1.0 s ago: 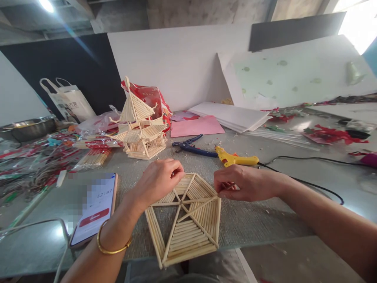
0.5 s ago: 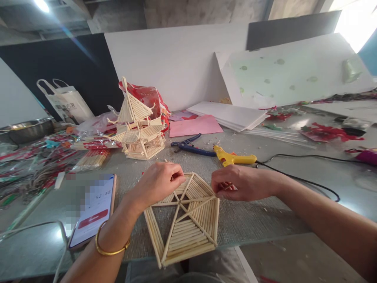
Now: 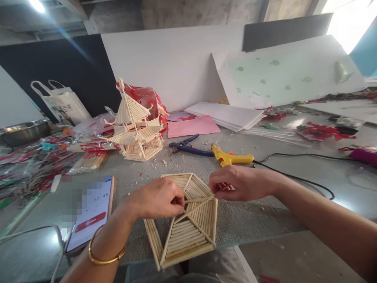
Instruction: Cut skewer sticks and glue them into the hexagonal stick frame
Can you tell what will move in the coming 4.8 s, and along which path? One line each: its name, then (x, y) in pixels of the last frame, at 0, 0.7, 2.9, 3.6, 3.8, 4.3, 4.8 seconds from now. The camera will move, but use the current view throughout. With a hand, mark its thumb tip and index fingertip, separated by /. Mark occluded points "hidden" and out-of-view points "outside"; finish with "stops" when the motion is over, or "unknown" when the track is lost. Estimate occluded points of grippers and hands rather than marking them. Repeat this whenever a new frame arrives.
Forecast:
blue-handled cutting pliers: (187, 147) (187, 147) hidden (184, 161) stops
wooden skewer stick: (199, 200) (202, 200) (159, 130) (165, 131) (167, 130) (171, 133) (174, 134)
left hand: (180, 208)/(183, 215) (179, 211)/(183, 219) (162, 154)/(162, 157) (158, 157)/(159, 159) (159, 158)/(160, 158) stops

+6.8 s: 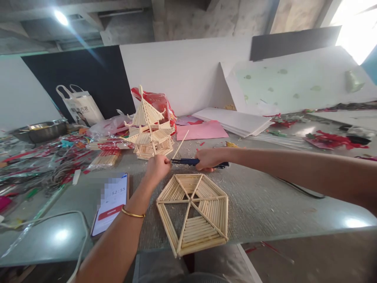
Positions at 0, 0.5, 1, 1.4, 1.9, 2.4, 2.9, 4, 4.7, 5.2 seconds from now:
blue-handled cutting pliers: (193, 162) (193, 160) (193, 159) (193, 159) (193, 160) (193, 162) (190, 162) (187, 161) stops
right hand: (200, 170)/(206, 171) (201, 170)/(207, 172) (201, 168)/(206, 169) (201, 168)/(206, 169) (200, 169)/(206, 170) (201, 171)/(207, 173) (197, 171)/(203, 172) (187, 171)/(201, 168) stops

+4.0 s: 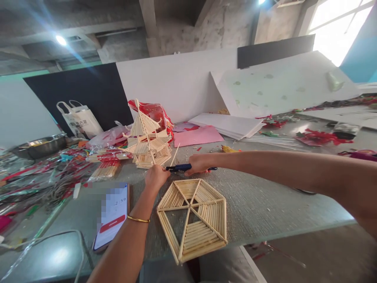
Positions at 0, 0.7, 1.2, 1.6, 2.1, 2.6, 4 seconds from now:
blue-handled cutting pliers: (184, 167) (182, 168) (183, 167) (184, 166) (183, 167) (185, 166) (191, 158)
short skewer piece: hidden hidden hidden hidden hidden (166, 169) (197, 215)
left hand: (168, 173)/(168, 177) (166, 174)/(164, 176) (167, 175)/(164, 176) (168, 174)/(166, 177) (168, 174)/(166, 179) (167, 172)/(166, 176) (193, 220)/(192, 224)
right hand: (185, 177)/(199, 173) (184, 178)/(196, 173) (183, 178)/(196, 174) (180, 174)/(199, 173) (180, 176)/(199, 174) (182, 175)/(200, 174) (197, 169)/(200, 165)

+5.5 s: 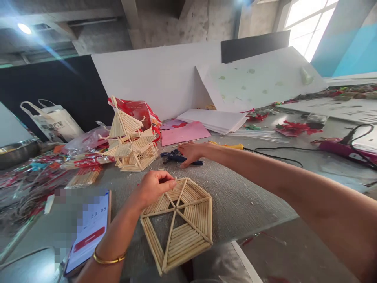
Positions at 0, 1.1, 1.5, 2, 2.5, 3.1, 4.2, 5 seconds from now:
blue-handled cutting pliers: (177, 157) (184, 157) (178, 164) (176, 166) stops
short skewer piece: (175, 180) (158, 164) stops
left hand: (176, 183)/(174, 187) (160, 168)/(159, 169) (160, 167)/(159, 168) (161, 166)/(160, 169) (160, 166)/(158, 168) (160, 166)/(157, 169) stops
right hand: (181, 169)/(177, 152) (191, 163)/(189, 159) (186, 172)/(186, 167) (184, 174)/(186, 172) (184, 176)/(186, 174) (184, 176)/(186, 173) (186, 175)/(187, 175) (186, 176)/(188, 178)

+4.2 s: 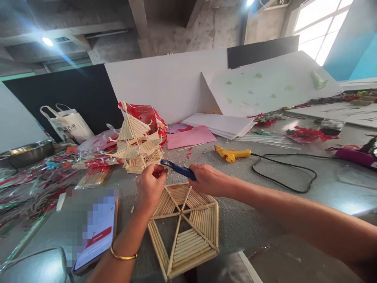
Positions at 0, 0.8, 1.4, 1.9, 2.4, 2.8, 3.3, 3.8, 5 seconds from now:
blue-handled cutting pliers: (182, 171) (177, 174) (179, 171) (176, 171) (173, 164) (182, 159) (186, 162) stops
short skewer piece: (162, 167) (162, 167) (162, 167) (160, 167) (158, 169) (186, 214) (186, 223) (187, 223) (185, 170)
left hand: (165, 170)/(164, 171) (164, 172)/(165, 172) (164, 171)/(164, 172) (163, 171)/(163, 172) (161, 170)/(160, 171) (184, 216)/(184, 221) (182, 226)/(181, 236) (184, 228)/(183, 232) (188, 170)/(186, 174)
right hand: (191, 179)/(193, 180) (192, 180)/(194, 182) (192, 178)/(194, 177) (182, 177)/(192, 174) (178, 170)/(186, 166) (180, 168)/(188, 158) (180, 169)/(189, 160) (180, 170)/(189, 161) (233, 157)/(232, 154)

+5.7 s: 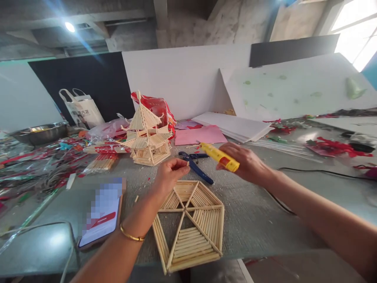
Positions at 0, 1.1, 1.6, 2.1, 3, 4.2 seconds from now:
yellow hot glue gun: (221, 157) (214, 177) (213, 175) (213, 182) (211, 185) (221, 158)
short skewer piece: (188, 164) (185, 163) (184, 162) (178, 158) (182, 165) (193, 220)
left hand: (191, 168)/(188, 166) (186, 165)/(182, 165) (186, 164)/(181, 163) (177, 156)/(174, 158) (180, 158)/(177, 161) (189, 222)/(192, 228)
right hand: (217, 166)/(215, 158) (214, 183)/(217, 177) (212, 179)/(216, 174) (217, 175)/(215, 177) (216, 177)/(215, 181) (220, 165)/(226, 161)

